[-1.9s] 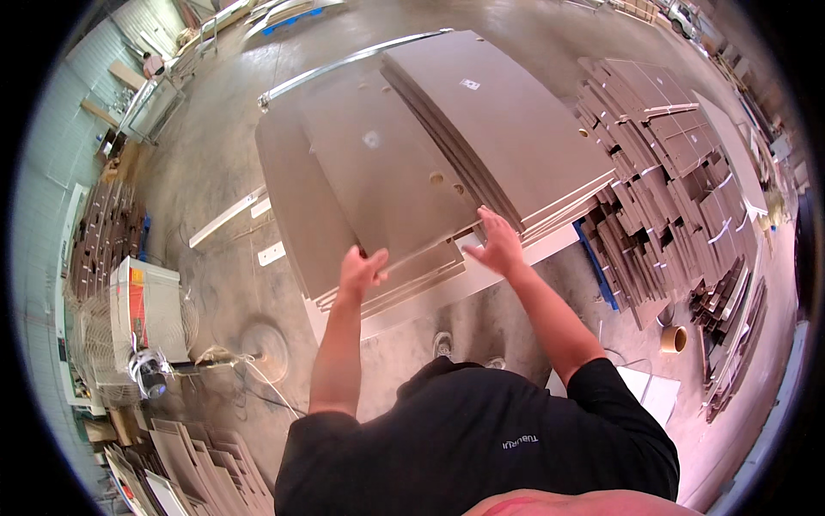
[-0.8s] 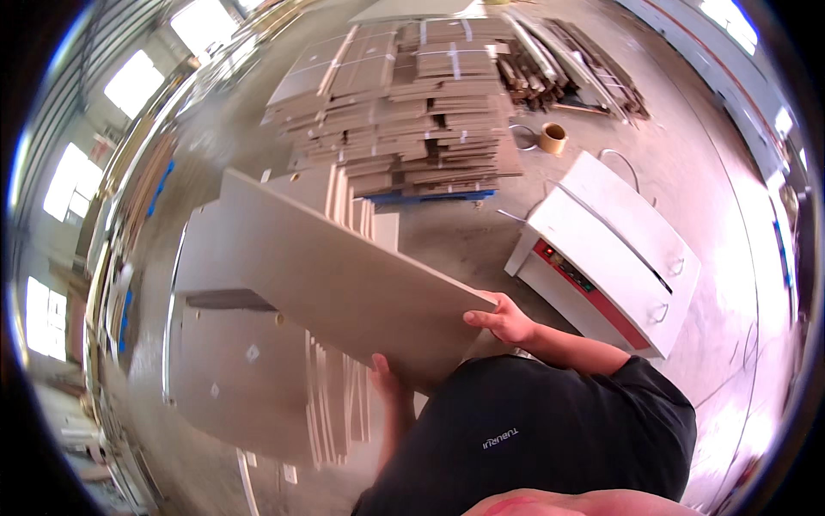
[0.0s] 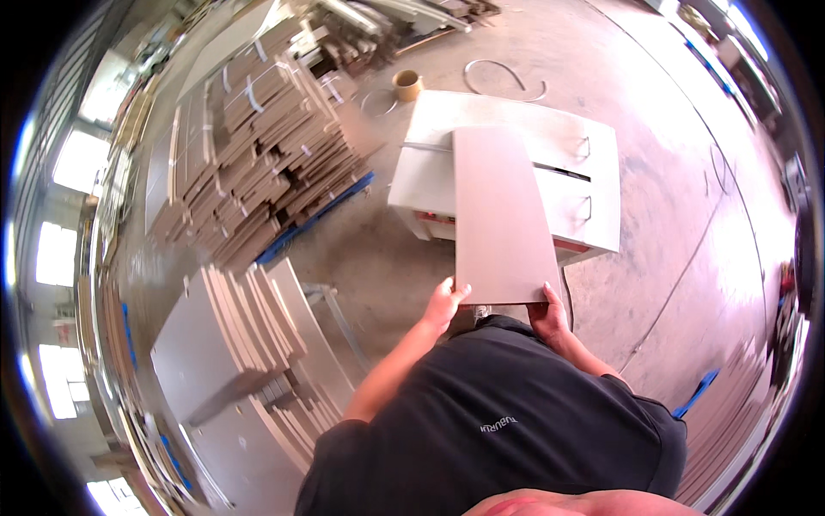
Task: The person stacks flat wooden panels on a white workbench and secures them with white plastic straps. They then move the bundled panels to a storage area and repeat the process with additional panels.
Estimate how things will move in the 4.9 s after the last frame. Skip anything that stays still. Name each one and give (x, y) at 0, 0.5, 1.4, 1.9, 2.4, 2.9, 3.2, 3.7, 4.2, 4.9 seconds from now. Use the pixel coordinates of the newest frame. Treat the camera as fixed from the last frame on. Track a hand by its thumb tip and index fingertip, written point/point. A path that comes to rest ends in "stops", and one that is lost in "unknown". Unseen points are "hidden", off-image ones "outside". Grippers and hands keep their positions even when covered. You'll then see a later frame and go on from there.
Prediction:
narrow brown wooden panel: (500, 213) (514, 175) (514, 175) (514, 175) (514, 175) (514, 175) hidden hidden hidden hidden
narrow brown wooden panel with label: (245, 451) (245, 451) (243, 441) (286, 391) (419, 254) (524, 192) (511, 174) (511, 171) (542, 182) (563, 199)
left hand: (470, 285)/(472, 280) (391, 344)/(398, 341) (329, 411)/(339, 403) (334, 422)/(332, 407) (389, 280)/(396, 272) (480, 233)/(481, 227) (464, 221)/(465, 209) (474, 174)/(470, 166) (501, 186)/(498, 177) (525, 201)/(523, 192)
right hand: (549, 283)/(541, 281) (520, 267)/(517, 272) (329, 357)/(338, 354) (379, 316)/(390, 305) (550, 278)/(535, 276) (545, 282)/(540, 282) (505, 276)/(499, 285) (504, 273)/(501, 287) (533, 285)/(528, 294) (549, 311)/(541, 318)

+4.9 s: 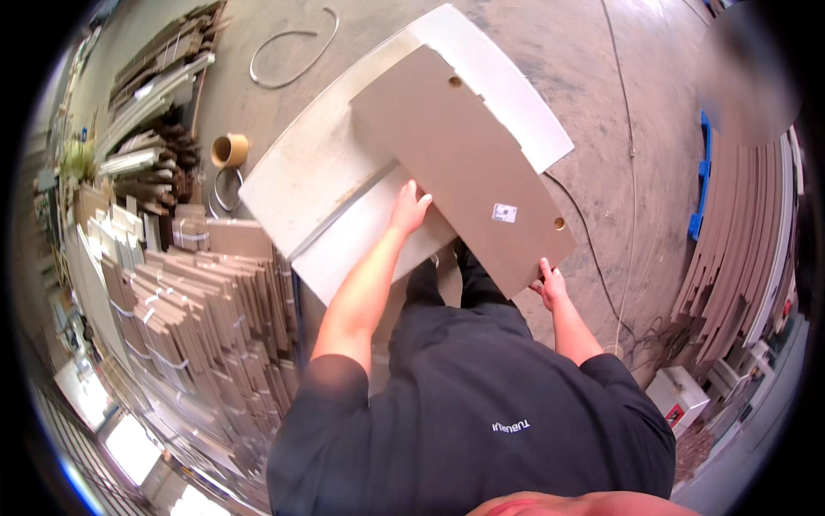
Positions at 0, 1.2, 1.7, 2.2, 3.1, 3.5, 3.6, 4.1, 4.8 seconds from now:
white plastic strap: (342, 210) (293, 254) (348, 191) (409, 175) (382, 179) (346, 188) (350, 185) (361, 171) (374, 153)
left hand: (428, 195)/(416, 183) (214, 292)/(213, 285) (277, 296)/(275, 283) (333, 286)/(328, 266) (320, 298)/(320, 282) (199, 294)/(201, 293) (196, 290)/(199, 292) (206, 272)/(204, 275) (273, 243)/(266, 238)
right hand: (544, 257)/(541, 258) (431, 233)/(432, 214) (339, 231)/(325, 218) (357, 237)/(362, 225) (354, 214)/(345, 191) (493, 110)/(489, 106) (509, 104)/(509, 103) (516, 84)/(515, 80) (531, 144)/(539, 137)

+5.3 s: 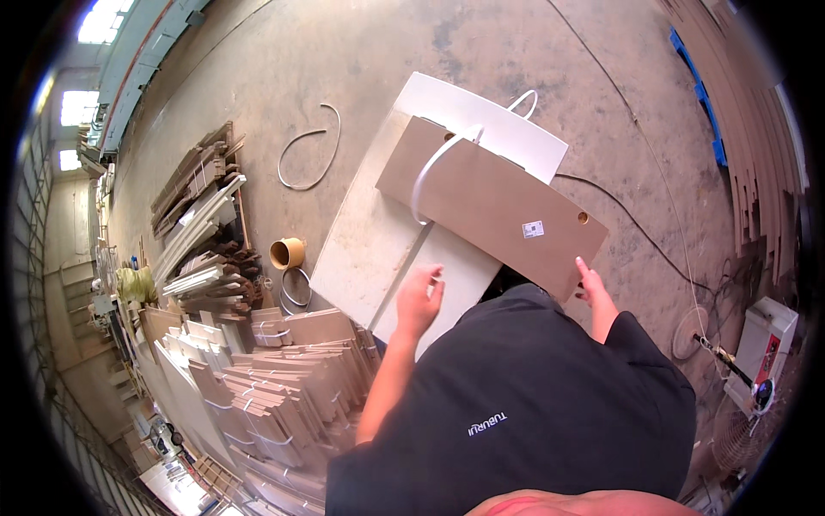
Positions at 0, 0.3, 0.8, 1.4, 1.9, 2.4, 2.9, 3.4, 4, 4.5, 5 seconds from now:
narrow brown wooden panel with label: (490, 203) (489, 201) (494, 197) (489, 193) (488, 203) (456, 184) (427, 172) stops
white plastic strap: (429, 168) (429, 168) (429, 168) (429, 168) (429, 168) (406, 167) (378, 145) stops
white plastic strap: hidden hidden hidden hidden hidden hidden (375, 320) (406, 279) (362, 332) (409, 267) (416, 245)
left hand: (442, 283)/(440, 267) (451, 313)/(452, 299) (449, 324)/(447, 316) (426, 331)/(424, 325) (439, 332)/(437, 326) (437, 347)/(435, 340) (428, 337)/(426, 332) (375, 325)/(380, 325) (361, 334)/(361, 320) (323, 373)/(312, 364) (326, 359)/(306, 355)
right hand: (579, 259)/(582, 270) (569, 259)/(573, 268) (571, 258)/(572, 266) (567, 257)/(571, 262) (567, 264)/(573, 265) (535, 245)/(543, 249) (518, 236)/(522, 236) (546, 284)/(551, 278) (392, 305)/(377, 303) (508, 150)/(505, 147) (495, 118)/(492, 116)

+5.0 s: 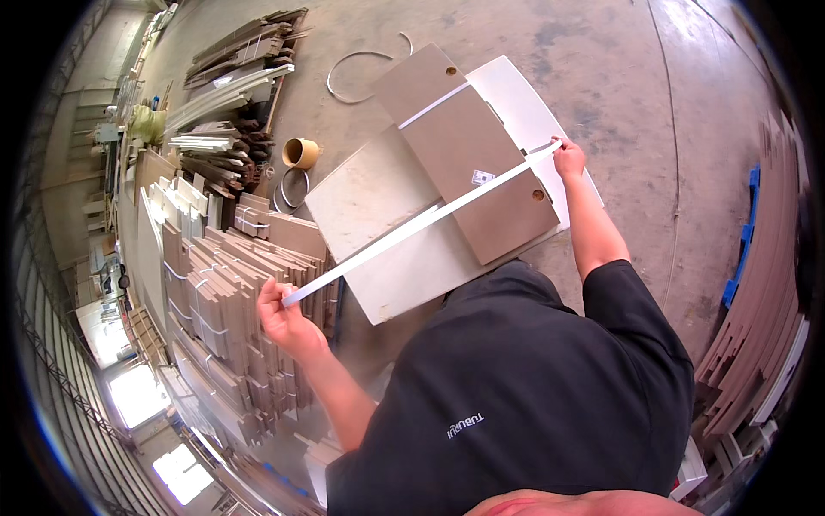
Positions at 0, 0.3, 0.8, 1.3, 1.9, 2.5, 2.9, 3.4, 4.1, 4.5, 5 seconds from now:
narrow brown wooden panel with label: (467, 155) (467, 155) (467, 155) (468, 155) (468, 152) (463, 149) (472, 150) (469, 150) (408, 247) (378, 318) (308, 330)
white plastic strap: (433, 104) (433, 104) (433, 104) (433, 104) (433, 104) (433, 104) (433, 104) (439, 105) (403, 193) (377, 275) (284, 289)
white plastic strap: (419, 223) (420, 229) (473, 190) (473, 190) (473, 190) (473, 190) (473, 190) (470, 175) (376, 287) (355, 352) (285, 364)
left hand: (288, 292)/(272, 280) (313, 300)/(294, 286) (362, 276)/(343, 260) (440, 280)/(435, 262) (431, 327)/(431, 325) (487, 249)/(470, 239) (497, 242)/(475, 237) (479, 247)/(473, 241) (396, 318)/(398, 308) (347, 396)/(347, 386) (299, 409)/(297, 399)
right hand: (555, 142)/(553, 137) (526, 151)/(525, 149) (549, 194)/(556, 193) (547, 202)/(554, 207) (547, 200)/(557, 204) (547, 204)/(562, 206) (545, 208)/(559, 207) (542, 218)/(555, 220) (438, 301)/(445, 304) (419, 270)/(428, 280) (314, 293)/(323, 293)

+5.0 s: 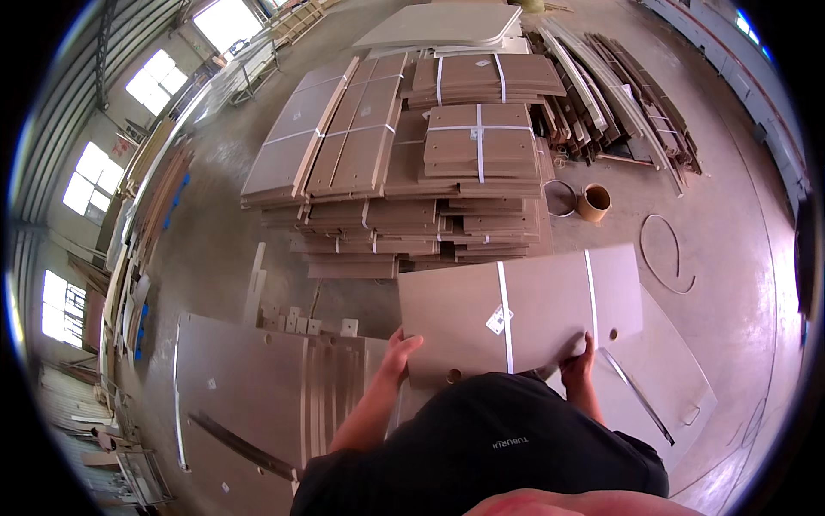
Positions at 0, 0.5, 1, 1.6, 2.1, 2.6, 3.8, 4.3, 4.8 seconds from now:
narrow brown wooden panel with label: (518, 313) (439, 197) (374, 133) (367, 121) (367, 121) (367, 121) (367, 121) hidden hidden
white plastic strap: (592, 297) (480, 136) (376, 83) (368, 80) (368, 80) hidden hidden hidden hidden
white plastic strap: (505, 316) (412, 202) (361, 120) (358, 116) (358, 116) (358, 116) hidden hidden hidden
wide brown wooden panel: (239, 387) (239, 387) (239, 387) (239, 387) (239, 387) (250, 382) (290, 401) (337, 455) (437, 443)
left hand: (420, 338)/(425, 323) (353, 268)/(369, 259) (351, 169)/(355, 165) (401, 239)/(405, 240) (392, 300)/(388, 299) (304, 443)/(290, 445) (384, 453)/(373, 436) (272, 495)/(284, 472) (351, 499)/(370, 479)
right hand: (589, 334)/(574, 331) (507, 171)/(502, 174) (393, 120)/(395, 120) (388, 169)/(388, 138) (353, 202)/(348, 189) (314, 329)/(318, 319) (362, 427)/(376, 404) outside/(491, 513) outside/(570, 504)

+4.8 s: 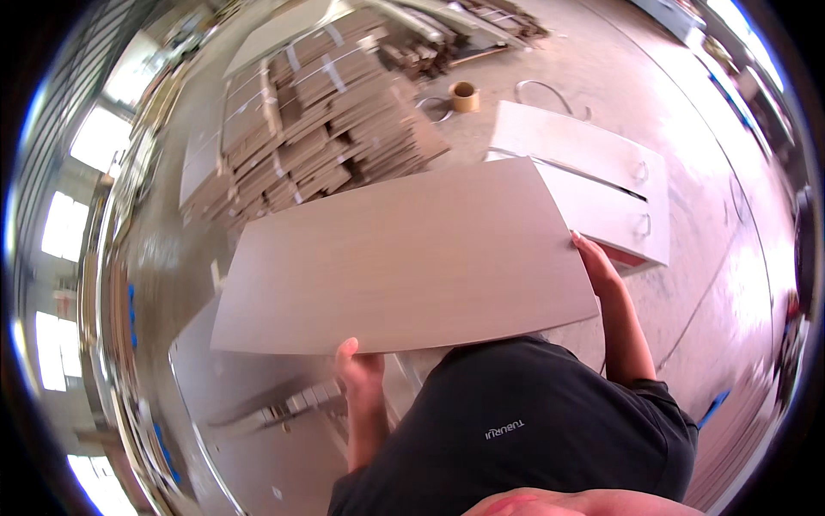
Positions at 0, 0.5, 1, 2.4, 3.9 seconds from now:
wide brown wooden panel: (406, 264) (558, 244) (589, 216) (594, 186) (594, 186)
wide brown wooden panel with label: (219, 374) (219, 374) (219, 374) (220, 375) (505, 244)
left hand: (350, 339)/(357, 310) (501, 238)/(516, 233) (523, 290)/(525, 282) (316, 368)/(311, 374) (443, 307)/(447, 297)
right hand: (580, 234)/(565, 233) (666, 304)/(649, 296) (588, 291)/(583, 292) (543, 289)/(546, 286) (616, 303)/(609, 316)

